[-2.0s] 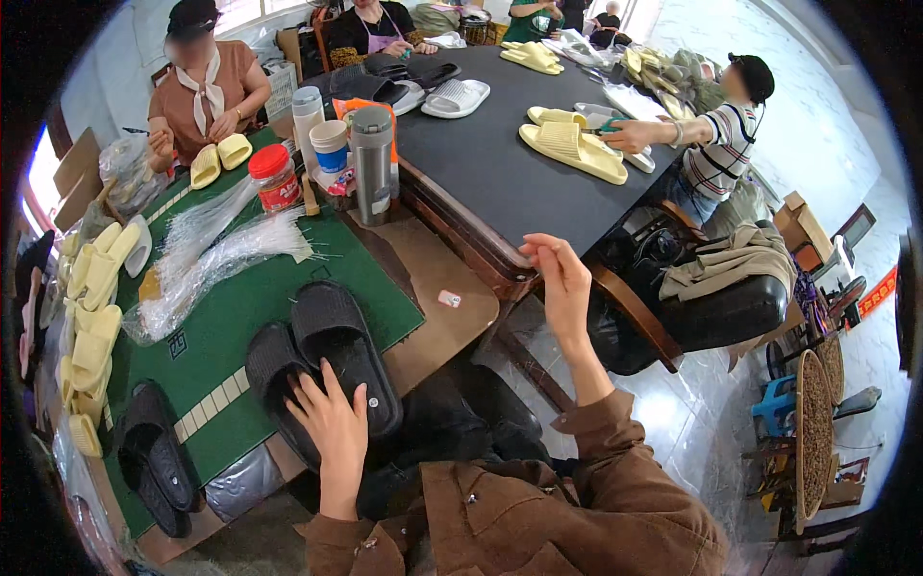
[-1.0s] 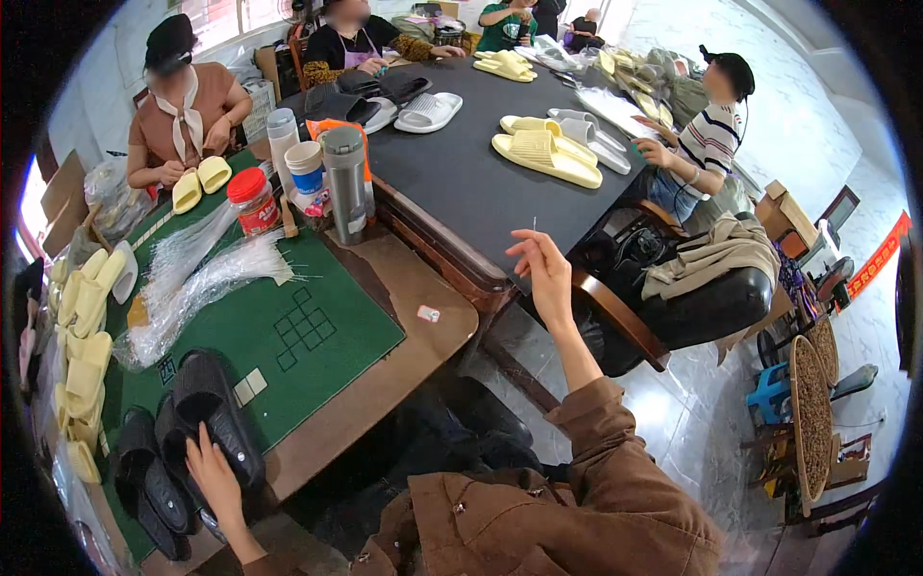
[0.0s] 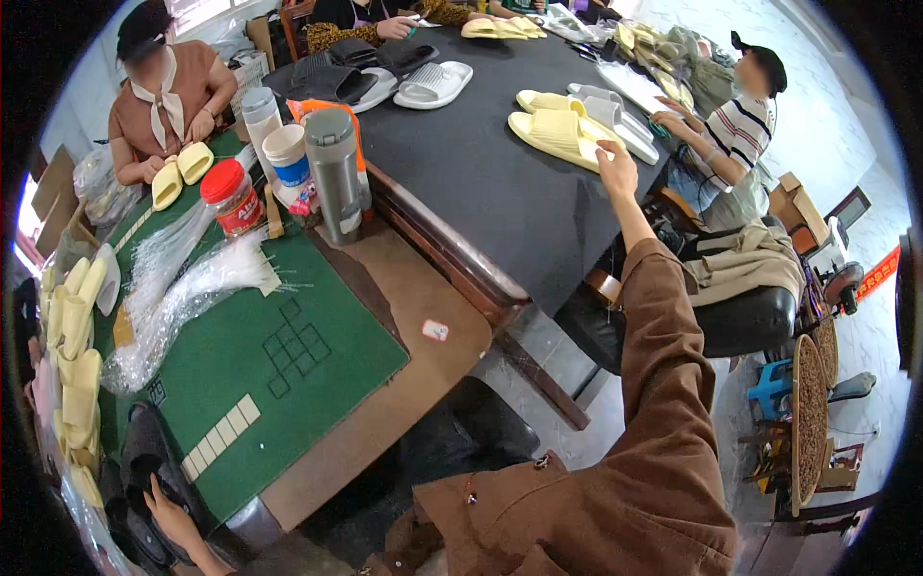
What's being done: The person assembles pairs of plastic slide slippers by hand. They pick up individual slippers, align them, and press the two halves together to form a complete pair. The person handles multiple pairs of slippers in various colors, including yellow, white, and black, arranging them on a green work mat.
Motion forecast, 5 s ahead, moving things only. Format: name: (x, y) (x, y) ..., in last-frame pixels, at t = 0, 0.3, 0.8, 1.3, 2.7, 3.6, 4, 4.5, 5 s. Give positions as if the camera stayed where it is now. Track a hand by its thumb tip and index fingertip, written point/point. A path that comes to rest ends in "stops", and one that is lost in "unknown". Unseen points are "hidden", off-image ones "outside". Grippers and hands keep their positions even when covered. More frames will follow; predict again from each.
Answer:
black slide slipper: (156, 464) (143, 465) (132, 446) (132, 475) (145, 479) stops
yellow slide slipper: (564, 140) (558, 137) (523, 159) (391, 357) (292, 438) (292, 437) (275, 457) (275, 457) (286, 436)
yellow slide slipper: (562, 109) (560, 105) (538, 121) (418, 264) (322, 400) stops
thin clear plastic tie: hidden hidden hidden (603, 318) (303, 269) (444, 351) (301, 430) (230, 471) hidden
left hand: (157, 496)/(147, 474) (147, 506)/(137, 486) (142, 503)/(135, 483) (130, 506)/(116, 494) (307, 407)/(270, 374) (309, 403)/(286, 376) (313, 433)/(313, 414) (244, 484)/(223, 464) (315, 443)/(297, 426)
right hand: (599, 150)/(601, 139) (578, 129)/(584, 119) (546, 143)/(546, 142) (412, 302)/(416, 291) (307, 258)/(307, 260) (472, 353)/(439, 331) (343, 420)/(316, 391) (425, 404)/(402, 399) (363, 418)/(339, 410)

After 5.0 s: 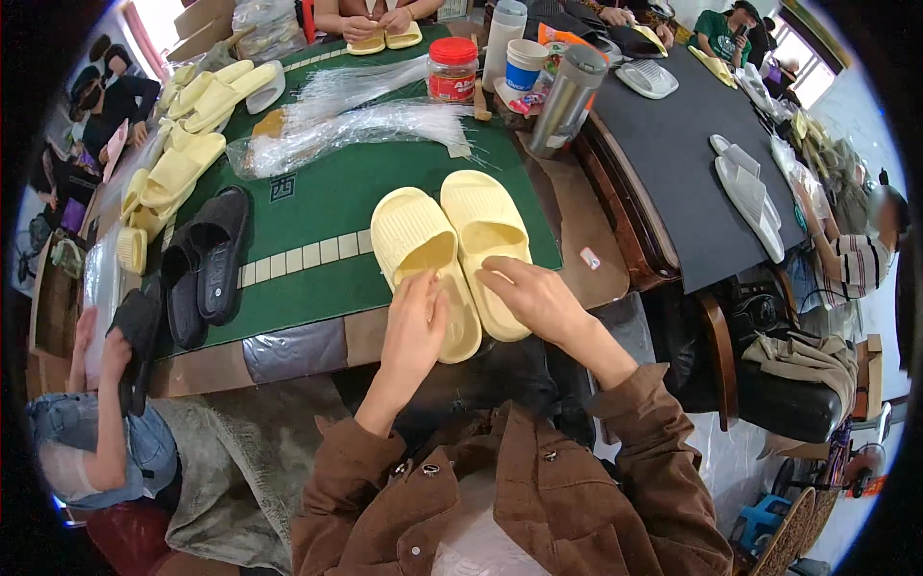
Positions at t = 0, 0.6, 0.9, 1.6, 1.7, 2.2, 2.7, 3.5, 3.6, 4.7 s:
yellow slide slipper: (424, 271) (419, 274) (412, 314) (412, 263) (410, 262) (414, 266) (421, 263) (419, 266) stops
left hand: (444, 292)/(433, 270) (480, 267)/(433, 250) (465, 292)/(428, 296) (469, 278)/(419, 244) (461, 269)/(416, 242) (478, 276)/(448, 251) (469, 245)/(444, 235) (473, 250)/(450, 249) (472, 251)/(450, 251) (435, 170)/(432, 170)
right hand: (503, 292)/(489, 273) (478, 256)/(474, 243) (478, 254)/(473, 245) (480, 256)/(476, 245) (479, 254)/(476, 245) (473, 256)/(470, 244) (479, 242)/(475, 244) (439, 172)/(438, 172) (435, 175)/(433, 175) (444, 159)/(441, 160)

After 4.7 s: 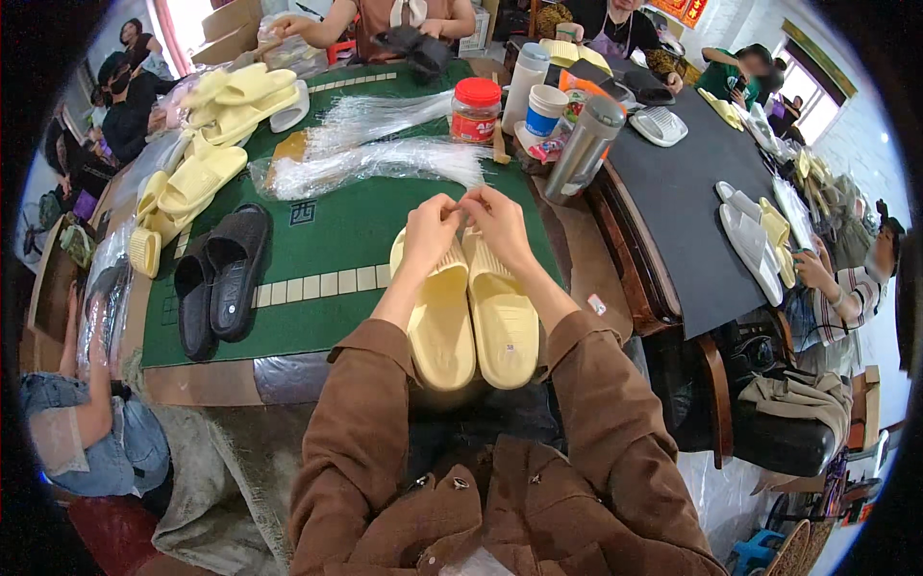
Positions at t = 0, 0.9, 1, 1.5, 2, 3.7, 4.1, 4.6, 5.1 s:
yellow slide slipper: (436, 302) (436, 302) (436, 302) (436, 302) (436, 302) (431, 294) (426, 291) (354, 291) (337, 295)
yellow slide slipper: (502, 302) (502, 302) (502, 302) (502, 302) (502, 302) (515, 306) (502, 301) (427, 301) (408, 305)
white slide slipper: (751, 252) (751, 252) (751, 252) (751, 252) (751, 252) (751, 252) (747, 251) (693, 264) (700, 261)
thin clear plastic tie: (460, 210) (457, 217) (457, 217) (458, 217) (456, 218) (475, 226) hidden hidden hidden
left hand: (455, 210)/(453, 210) (451, 218)/(450, 220) (451, 218)/(450, 220) (450, 218)/(451, 219) (450, 218)/(451, 219) (492, 329)/(482, 291) (477, 318)/(471, 277) (394, 314)/(392, 277) (370, 326)/(366, 290)
right hand: (466, 201)/(463, 201) (463, 209)/(457, 209) (462, 209)/(456, 208) (464, 207)/(458, 207) (463, 210)/(457, 209) (734, 242)/(732, 233) (745, 259)/(760, 257) (693, 274)/(700, 274) (748, 241)/(741, 232)

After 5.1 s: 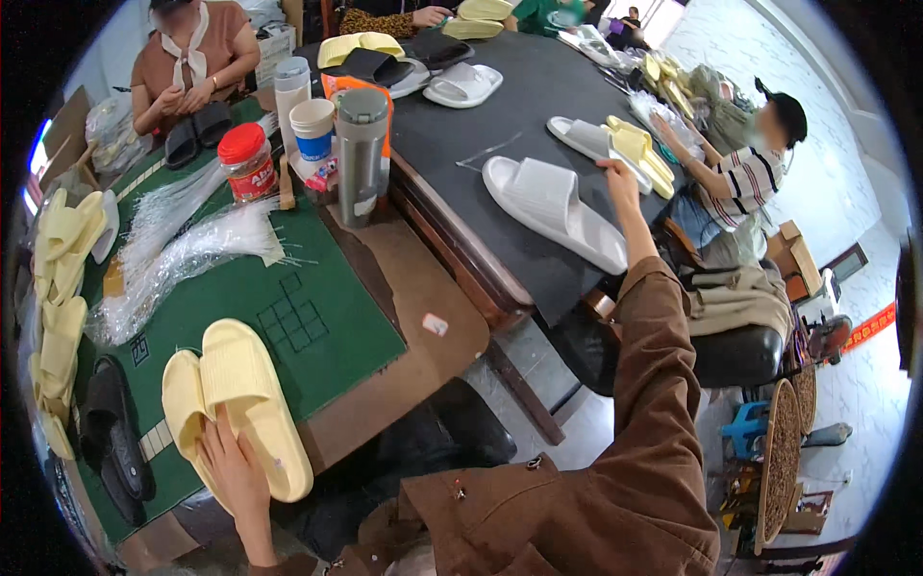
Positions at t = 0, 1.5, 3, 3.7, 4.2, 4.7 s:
yellow slide slipper: (195, 425) (122, 463) (121, 493) stops
yellow slide slipper: (254, 408) (149, 441) (145, 481) stops
white slide slipper: (554, 210) (328, 386) (285, 414) (286, 392) (283, 403) (277, 406)
white slide slipper: (596, 148) (343, 330) (338, 372) stops
thin clear plastic tie: hidden hidden hidden hidden (304, 225) (288, 256)
left hand: (235, 440)/(215, 409) (140, 459)/(126, 431) (190, 446)/(169, 419) (317, 342)/(302, 314) (311, 352)/(292, 324) (229, 272)/(212, 247)
right hand: (603, 169)/(592, 163) (334, 352)/(344, 343) (468, 324)/(467, 320) (299, 244)/(301, 239) (317, 228)/(323, 221) (321, 241)/(310, 242)

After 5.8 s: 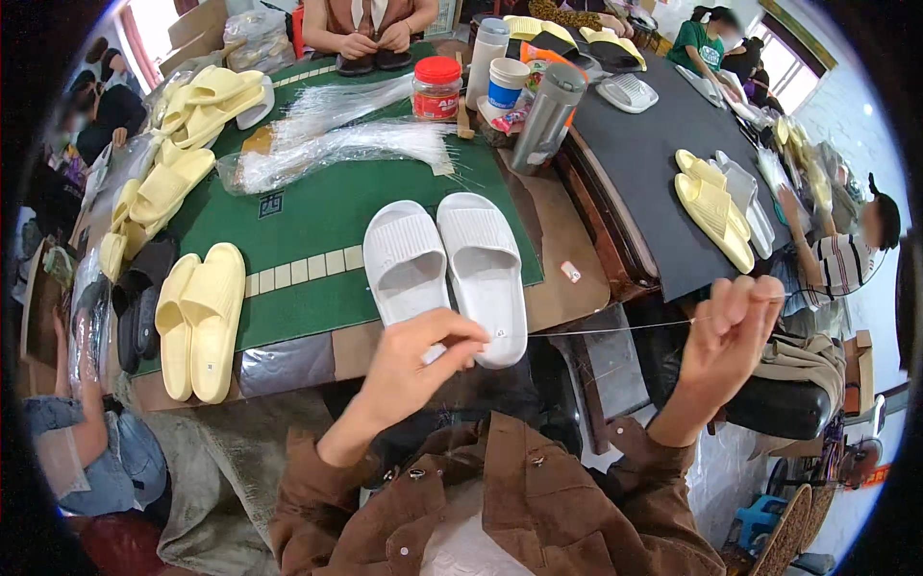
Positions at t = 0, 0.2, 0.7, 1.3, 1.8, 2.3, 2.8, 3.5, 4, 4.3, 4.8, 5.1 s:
white slide slipper: (411, 285) (411, 285) (411, 285) (411, 291) (411, 290) (412, 290) (412, 289) (412, 305) stops
thin clear plastic tie: (591, 331) (593, 328) (512, 391) (461, 269) (430, 198) (434, 194) (423, 200) (427, 181) (423, 195) stops
left hand: (477, 352)/(485, 342) (422, 353)/(431, 339) (431, 339)/(428, 332) (466, 303)/(417, 253) (457, 276)/(432, 252) (461, 271)/(438, 270) (461, 271)/(436, 268) (422, 184)/(420, 185) (420, 194)/(424, 199) (415, 193)/(419, 194) (416, 199)/(418, 202) (418, 201)/(419, 205)
right hand: (759, 297)/(752, 288) (751, 292)/(743, 283) (557, 277)/(550, 269) (463, 259)/(466, 265) (458, 259)/(460, 263) (453, 186)/(452, 185) (423, 193)/(421, 195) (435, 182)/(430, 176) (431, 192)/(426, 185) (435, 191)/(433, 187) (430, 196)/(430, 193) (430, 198)/(428, 193)

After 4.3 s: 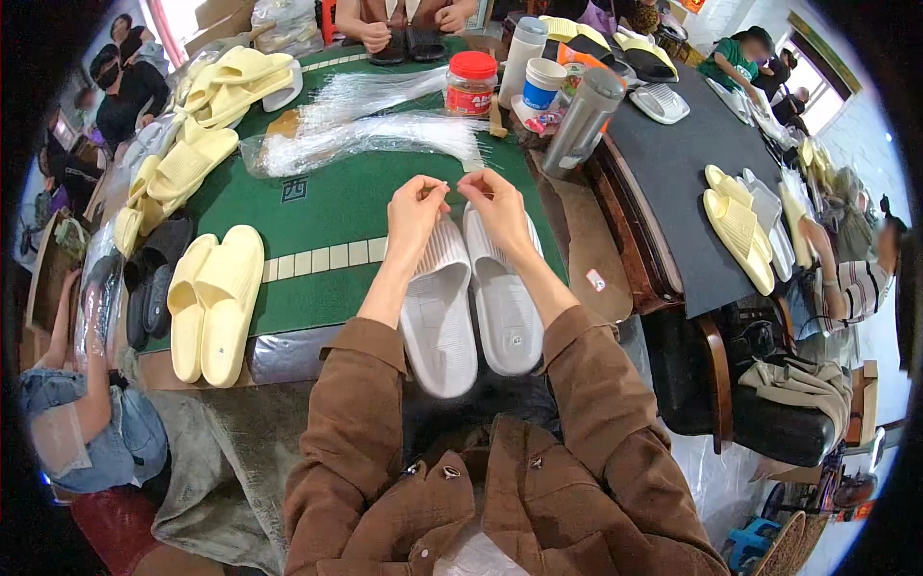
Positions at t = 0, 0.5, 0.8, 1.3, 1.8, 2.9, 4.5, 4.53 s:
white slide slipper: (436, 305) (436, 305) (436, 305) (436, 305) (436, 305) (430, 294) (287, 296) (288, 294)
white slide slipper: (506, 289) (506, 289) (506, 289) (506, 289) (506, 289) (506, 289) (353, 279) (354, 277)
yellow slide slipper: (738, 239) (738, 239) (738, 239) (738, 239) (738, 239) (682, 220) (437, 285) (437, 285)
yellow slide slipper: (731, 192) (731, 192) (731, 192) (731, 192) (731, 192) (689, 183) (500, 267) (500, 267)
thin clear plastic tie: (453, 189) (450, 191) (449, 192) (449, 196) (440, 197) (302, 208) stops
left hand: (443, 187)/(447, 189) (443, 194)/(445, 197) (445, 196)/(446, 200) (445, 200)/(447, 204) (440, 200)/(444, 208) (462, 332)/(458, 287) (329, 290)/(328, 261) (331, 288)/(328, 260)
right hand: (464, 187)/(462, 183) (459, 192)/(459, 189) (458, 193)/(457, 189) (455, 198)/(456, 187) (451, 196)/(448, 190) (695, 206)/(698, 191) (487, 241)/(492, 242) (494, 231)/(496, 231)

